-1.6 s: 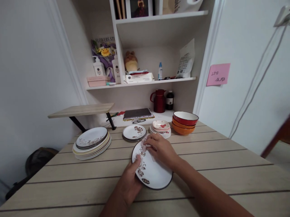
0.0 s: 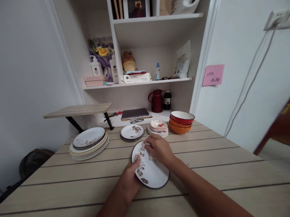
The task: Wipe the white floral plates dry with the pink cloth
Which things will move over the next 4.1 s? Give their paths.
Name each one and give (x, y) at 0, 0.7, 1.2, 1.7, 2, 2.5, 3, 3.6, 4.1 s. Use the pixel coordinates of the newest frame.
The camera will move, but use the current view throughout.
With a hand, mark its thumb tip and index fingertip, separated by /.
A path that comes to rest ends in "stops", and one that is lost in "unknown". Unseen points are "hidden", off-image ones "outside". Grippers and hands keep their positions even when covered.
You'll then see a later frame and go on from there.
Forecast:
white floral plate with dark rim: (150, 164) (139, 157) (145, 160) (145, 162) (152, 169) (150, 165) (134, 157) (141, 159) (149, 165)
pale pink cloth: (148, 148) (146, 160) (150, 154) (141, 170) (142, 159) (139, 160) (144, 169) (149, 159) (137, 153)
left hand: (141, 156)/(147, 150) (127, 151)/(137, 145) (133, 152)/(142, 147) (133, 152)/(142, 149) (139, 152)/(146, 150) (143, 159)/(142, 150) (129, 152)/(135, 148) (130, 152)/(139, 147) (131, 152)/(144, 149)
right hand: (147, 145)/(145, 145) (149, 160)/(135, 153) (148, 147)/(145, 144) (138, 163)/(135, 160) (139, 150)/(139, 148) (139, 156)/(133, 150) (151, 170)/(141, 171) (155, 158)/(148, 159) (141, 154)/(135, 150)

